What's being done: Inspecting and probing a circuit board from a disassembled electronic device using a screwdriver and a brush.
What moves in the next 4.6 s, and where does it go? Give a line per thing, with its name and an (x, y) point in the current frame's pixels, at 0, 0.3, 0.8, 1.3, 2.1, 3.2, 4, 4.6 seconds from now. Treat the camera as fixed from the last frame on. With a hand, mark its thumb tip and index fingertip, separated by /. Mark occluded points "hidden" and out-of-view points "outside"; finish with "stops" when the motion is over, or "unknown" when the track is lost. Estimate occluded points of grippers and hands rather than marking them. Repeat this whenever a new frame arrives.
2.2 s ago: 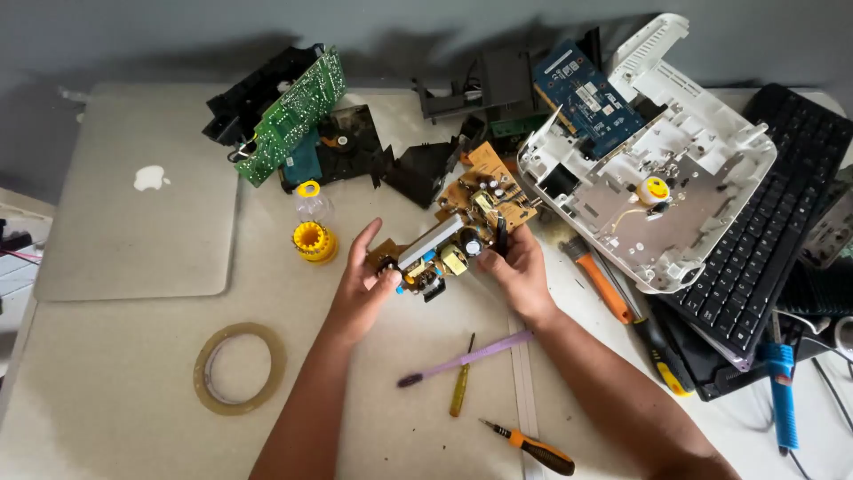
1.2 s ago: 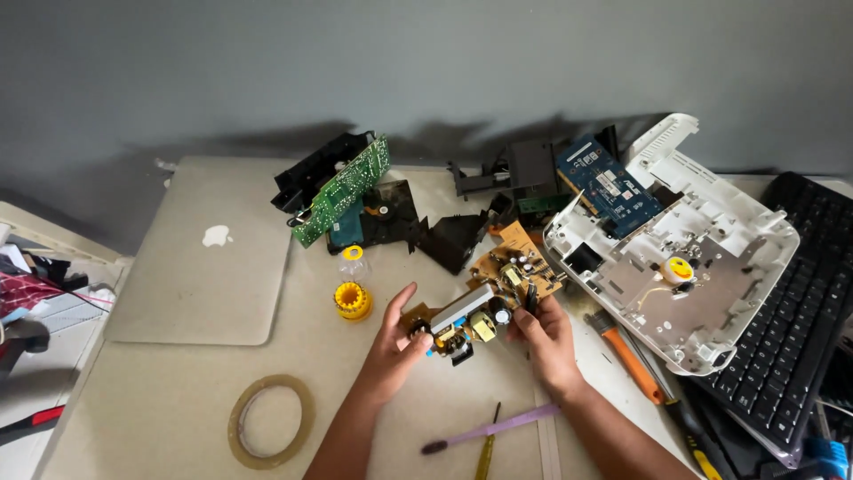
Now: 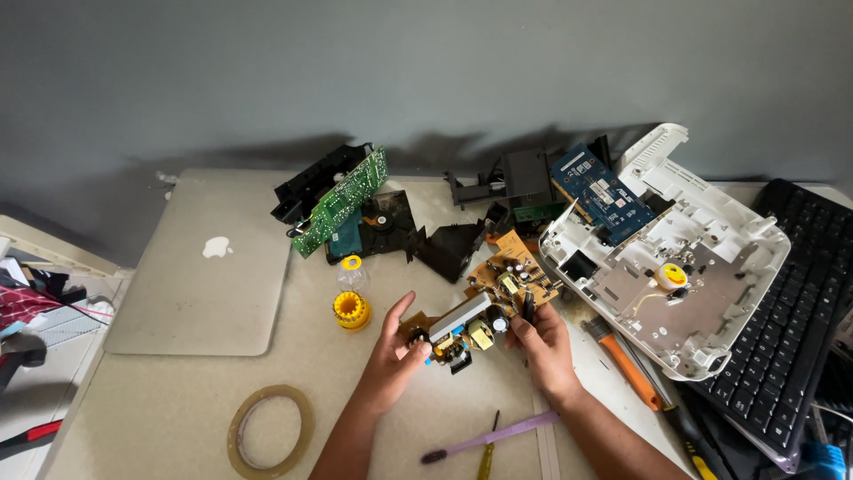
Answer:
brown power supply circuit board: (480, 305) (478, 303) (478, 304) (478, 302) (478, 300) (459, 294) (453, 299) (454, 312)
black tweezers: (529, 309) (529, 308) (529, 308) (527, 313) (524, 317) (526, 304) (511, 320) (510, 331)
left hand: (428, 343)/(414, 295) (427, 343)/(415, 295) (428, 344)/(413, 295) (427, 343)/(412, 296) (427, 341)/(412, 295) (415, 337)/(378, 296) (411, 331)/(398, 299) (404, 324)/(406, 306)
right hand: (516, 321)/(518, 318) (516, 321)/(515, 311) (516, 322)/(517, 314) (514, 329)/(516, 319) (504, 331)/(516, 319) (523, 319)/(531, 286) (501, 323)/(499, 313) (507, 337)/(504, 324)

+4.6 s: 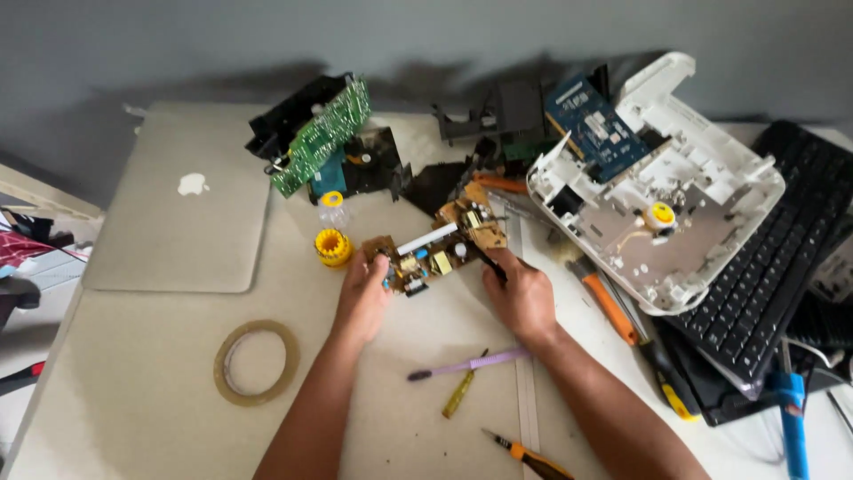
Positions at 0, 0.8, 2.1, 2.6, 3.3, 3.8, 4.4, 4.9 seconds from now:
left hand: (384, 255)/(387, 239) (385, 257)/(388, 239) (385, 259)/(384, 240) (389, 260)/(386, 238) (388, 260)/(386, 238) (386, 261)/(384, 238) (367, 259)/(379, 240) (382, 252)/(383, 231)

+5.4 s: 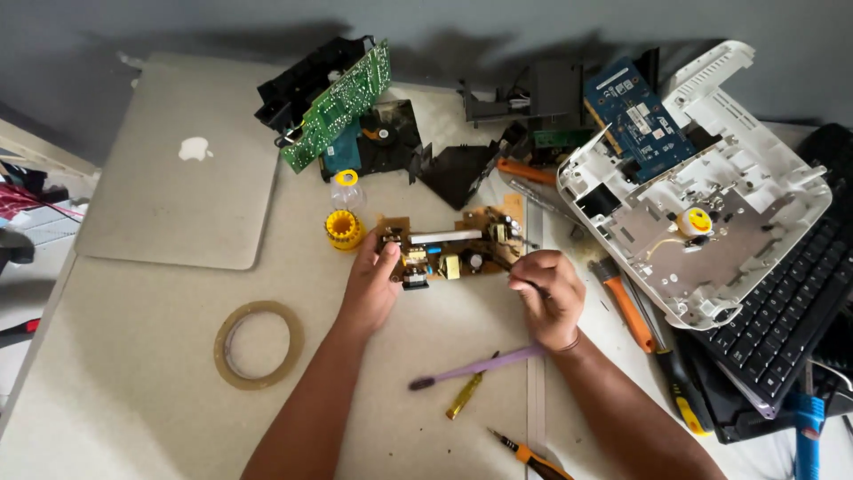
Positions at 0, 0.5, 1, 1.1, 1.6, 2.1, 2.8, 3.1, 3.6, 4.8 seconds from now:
black tweezers: (514, 272) (518, 274) (523, 276) (525, 275) (521, 278) (515, 282) (529, 259) (523, 288) (521, 284) (516, 291)
right hand: (509, 280)/(511, 273) (508, 274)/(517, 269) (495, 268)/(503, 265) (498, 263)/(505, 264) (495, 272)/(501, 268) (489, 276)/(495, 271) (499, 258)/(511, 255) (495, 277)/(505, 277) (494, 272)/(502, 274) (489, 279)/(497, 279)

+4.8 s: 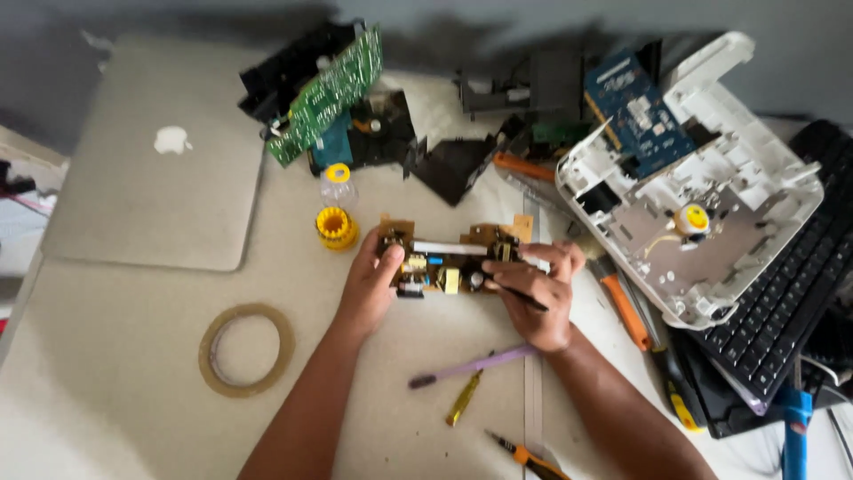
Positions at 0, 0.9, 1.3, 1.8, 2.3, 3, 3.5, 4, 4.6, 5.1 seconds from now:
black tweezers: (517, 293) (511, 278) (512, 292) (492, 312) (510, 319) (514, 293) (511, 321) (505, 320) (511, 292) (500, 314)
right hand: (490, 281)/(498, 281) (490, 272)/(497, 265) (482, 283)/(488, 278) (472, 295)/(471, 299) (487, 298)/(485, 297) (499, 284)/(500, 280) (482, 304)/(481, 302) (478, 300)/(475, 300) (488, 283)/(489, 278) (475, 297)/(475, 295)

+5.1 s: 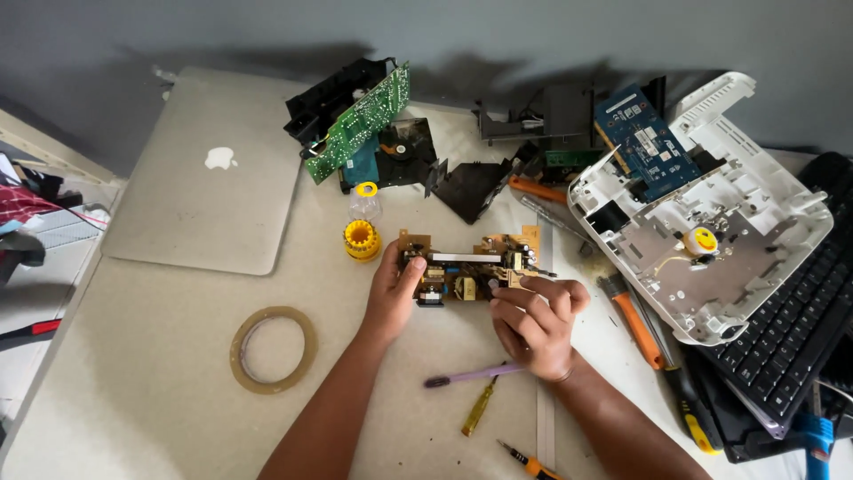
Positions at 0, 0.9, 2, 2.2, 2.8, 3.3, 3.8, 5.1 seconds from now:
black tweezers: (516, 327) (527, 300) (492, 330) (509, 327) (531, 314) (519, 317) (512, 312) (510, 308)
left hand: (420, 258)/(420, 238) (419, 264)/(419, 242) (415, 256)/(417, 238) (430, 273)/(419, 241) (433, 283)/(428, 245) (432, 287)/(426, 249) (431, 289)/(426, 244) (439, 278)/(424, 245)
right hand: (492, 310)/(492, 307) (506, 291)/(502, 291) (479, 331)/(478, 325) (499, 329)/(489, 315) (517, 317)/(512, 305) (504, 323)/(500, 310) (501, 318)/(499, 307) (503, 315)/(498, 307)

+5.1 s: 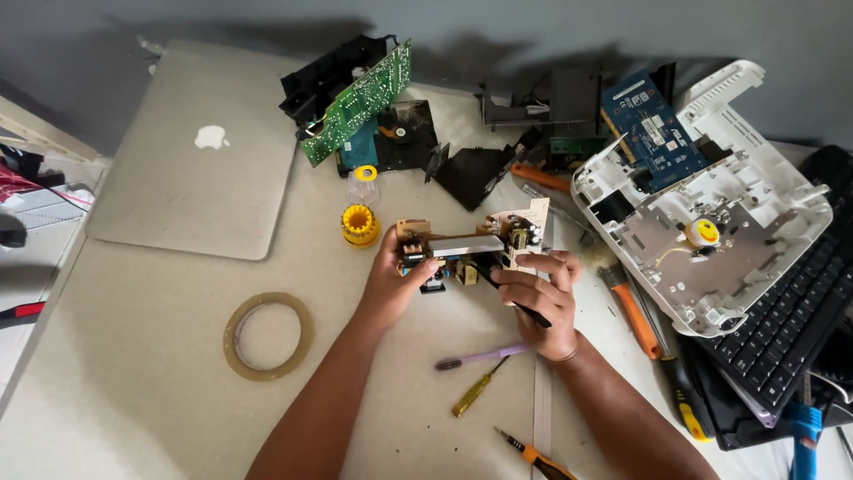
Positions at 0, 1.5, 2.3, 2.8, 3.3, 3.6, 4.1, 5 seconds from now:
black tweezers: (510, 295) (518, 299) (510, 300) (497, 300) (496, 299) (489, 300) (494, 293) (499, 295)
left hand: (437, 263)/(422, 229) (433, 253)/(415, 224) (432, 271)/(420, 218) (431, 267)/(422, 217) (430, 265)/(419, 218) (435, 266)/(424, 217) (424, 268)/(396, 209) (425, 247)/(398, 209)
right hand: (503, 302)/(499, 293) (506, 296)/(504, 293) (504, 306)/(498, 294) (488, 308)/(488, 298) (490, 309)/(488, 301) (483, 310)/(477, 306) (489, 307)/(478, 298) (490, 302)/(485, 279)

